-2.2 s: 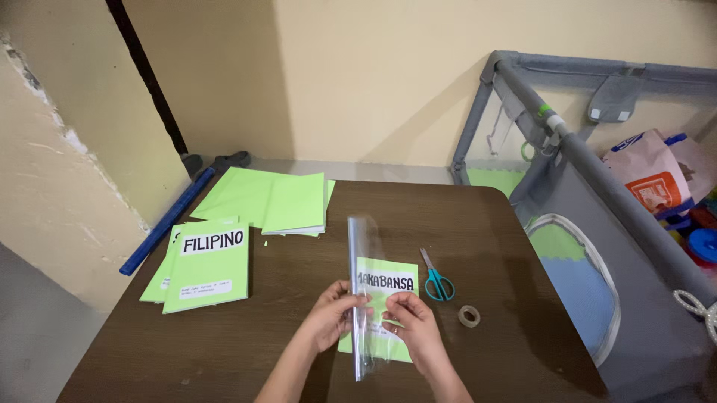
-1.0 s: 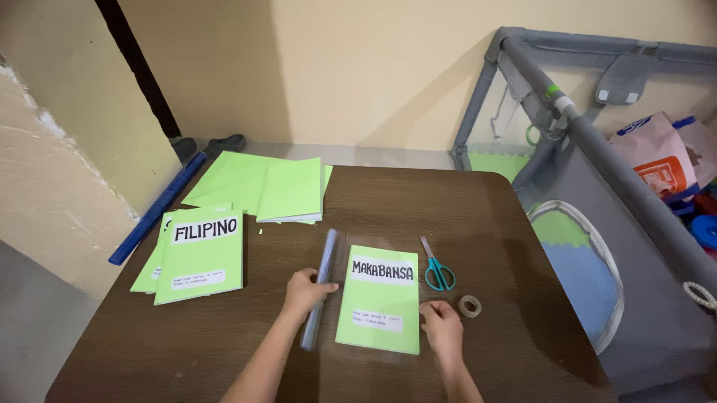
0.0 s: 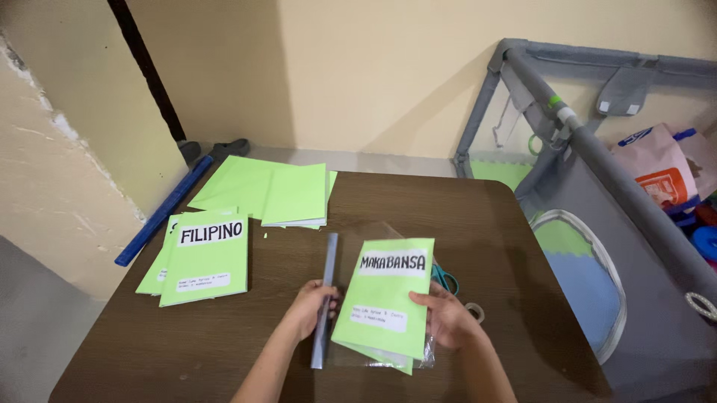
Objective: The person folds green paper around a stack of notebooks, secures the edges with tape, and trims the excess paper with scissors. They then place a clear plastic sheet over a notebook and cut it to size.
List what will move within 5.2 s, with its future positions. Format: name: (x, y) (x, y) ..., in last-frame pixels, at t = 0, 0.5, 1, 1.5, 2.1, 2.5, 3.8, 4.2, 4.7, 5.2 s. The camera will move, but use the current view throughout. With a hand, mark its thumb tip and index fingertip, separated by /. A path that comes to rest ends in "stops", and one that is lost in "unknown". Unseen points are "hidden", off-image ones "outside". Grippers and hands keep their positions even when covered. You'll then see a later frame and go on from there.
green MAKABANSA notebook: (387, 298) (376, 290) (383, 290) (356, 301) (344, 302) (350, 306) (350, 309) (356, 304) stops
roll of clear plastic sheet: (326, 300) (359, 360) (380, 362) (402, 328) (401, 318) (412, 310) (416, 313) (417, 299) (410, 270) (403, 248)
left hand: (334, 286)/(337, 287) (350, 292)/(364, 294) (358, 284)/(378, 289) (336, 301)/(329, 294) (326, 305)/(315, 298) (336, 322)/(323, 289) (337, 343)/(333, 303) (346, 341)/(338, 301) (348, 346)/(339, 305) (349, 348)/(339, 298)
right hand: (411, 295)/(404, 284) (401, 287)/(395, 279) (410, 287)/(412, 280) (379, 302)/(382, 291) (392, 307)/(390, 297) (398, 310)/(394, 297) (387, 318)/(393, 302) (393, 307)/(397, 300) (385, 280)/(390, 279) (376, 262)/(383, 256)

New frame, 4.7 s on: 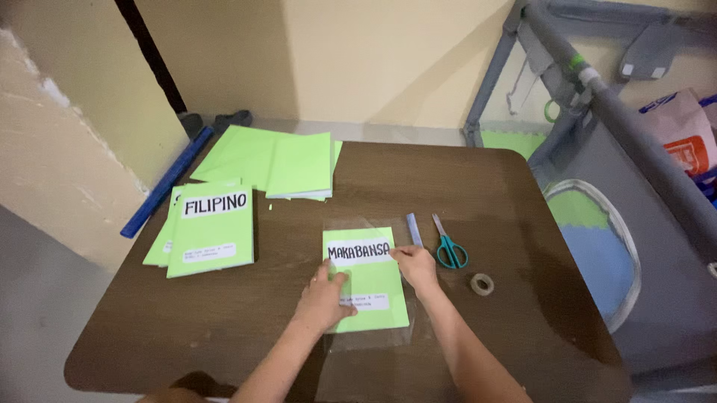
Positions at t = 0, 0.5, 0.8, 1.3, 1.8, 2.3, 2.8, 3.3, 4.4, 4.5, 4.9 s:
roll of clear plastic sheet: (418, 242) (410, 219) (400, 230) (406, 217) (421, 265) (422, 260) (423, 263) (421, 263) (425, 265) (424, 266) (434, 262)
left hand: (355, 317)/(346, 276) (356, 318)/(345, 270) (354, 318)/(344, 269) (352, 302)/(392, 284) (392, 324)/(392, 280) (390, 322)/(390, 280) (390, 320)/(392, 277) (390, 321)/(398, 273) stops
right hand: (392, 252)/(397, 251) (382, 233)/(390, 227) (393, 234)/(400, 223) (395, 234)/(401, 222) (407, 289)/(410, 269) (406, 311)/(409, 293) (406, 311)/(412, 294) (409, 298)/(413, 284) (412, 306)/(414, 300) (412, 311)/(416, 299) (429, 312)/(432, 292)

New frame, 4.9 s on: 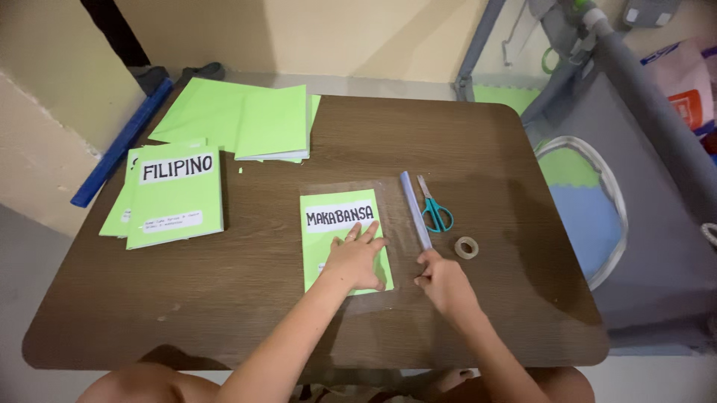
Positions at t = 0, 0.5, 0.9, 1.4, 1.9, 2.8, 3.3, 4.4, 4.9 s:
roll of clear plastic sheet: (422, 232) (434, 234) (432, 234) (431, 229) (427, 231) (431, 234) (431, 235) (438, 237) (438, 237)
left hand: (379, 296)/(386, 242) (389, 297)/(385, 239) (387, 297)/(383, 240) (375, 298)/(382, 241) (379, 298)/(386, 241) (382, 277)/(381, 242) (384, 277)/(383, 241) (387, 296)/(382, 242) (391, 304)/(383, 240)
right hand: (416, 283)/(421, 263) (408, 301)/(411, 274) (411, 302)/(410, 276) (399, 276)/(392, 256) (411, 273)/(403, 256) (393, 275)/(389, 260) (393, 275)/(389, 258) (444, 226)/(456, 219) (442, 224)/(457, 230)

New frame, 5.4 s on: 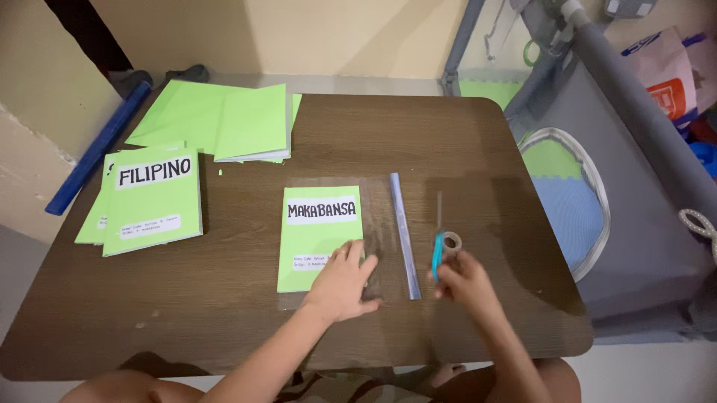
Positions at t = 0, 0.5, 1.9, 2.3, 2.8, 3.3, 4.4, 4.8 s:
teal-handled scissors: (438, 241) (409, 262) (401, 266) (395, 259) (380, 258) (384, 253) (387, 246) (430, 266)
left hand: (380, 308)/(370, 259) (372, 314)/(374, 276) (372, 313)/(375, 285) (371, 311)/(375, 283) (371, 312)/(372, 283) (373, 310)/(374, 282) (374, 313)/(373, 277) (372, 310)/(371, 275)
right hand: (434, 269)/(439, 264) (400, 289)/(428, 270) (405, 277)/(416, 266) (397, 271)/(411, 265) (385, 272)/(398, 257) (376, 267)/(400, 261) (384, 260)/(401, 256) (410, 267)/(432, 262)

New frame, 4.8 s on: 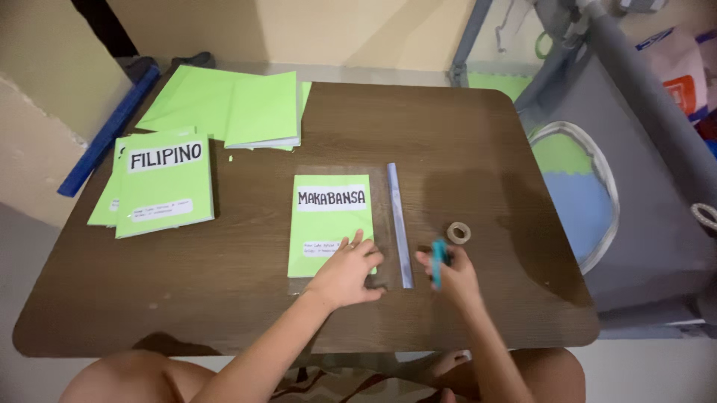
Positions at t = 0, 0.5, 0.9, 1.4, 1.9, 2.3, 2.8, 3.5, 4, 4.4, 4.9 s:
teal-handled scissors: (438, 253) (416, 334) (402, 327) (402, 327) (402, 327) (401, 327) (401, 323) (395, 312) stops
left hand: (380, 295)/(379, 262) (377, 292)/(377, 266) (377, 297)/(376, 270) (380, 293)/(377, 277) (379, 291)/(376, 281) stops
right hand: (417, 255)/(439, 250) (406, 339)/(399, 368) (401, 326)/(394, 366) (398, 327)/(394, 366) (398, 326)/(397, 365) (397, 328)/(396, 366) (397, 327)/(399, 365) (390, 314)/(393, 350) stops

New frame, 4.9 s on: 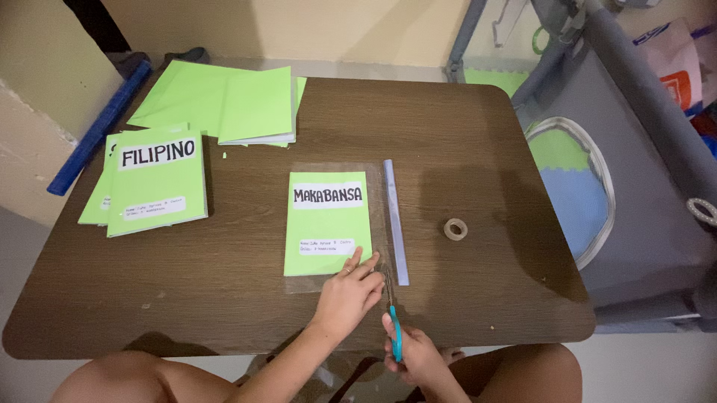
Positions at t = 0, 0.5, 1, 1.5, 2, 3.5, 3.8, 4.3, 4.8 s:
teal-handled scissors: (392, 311) (392, 304) (391, 300) (391, 294) (389, 290) (389, 276) (391, 275) (389, 271) (389, 263)
right hand: (386, 312)/(390, 348) (387, 308)/(391, 343) (384, 302)/(389, 337) (385, 298)/(390, 331) (382, 294)/(389, 329) (383, 277)/(388, 310) (383, 277)/(387, 308) (382, 271)/(387, 303) (382, 264)/(386, 298)

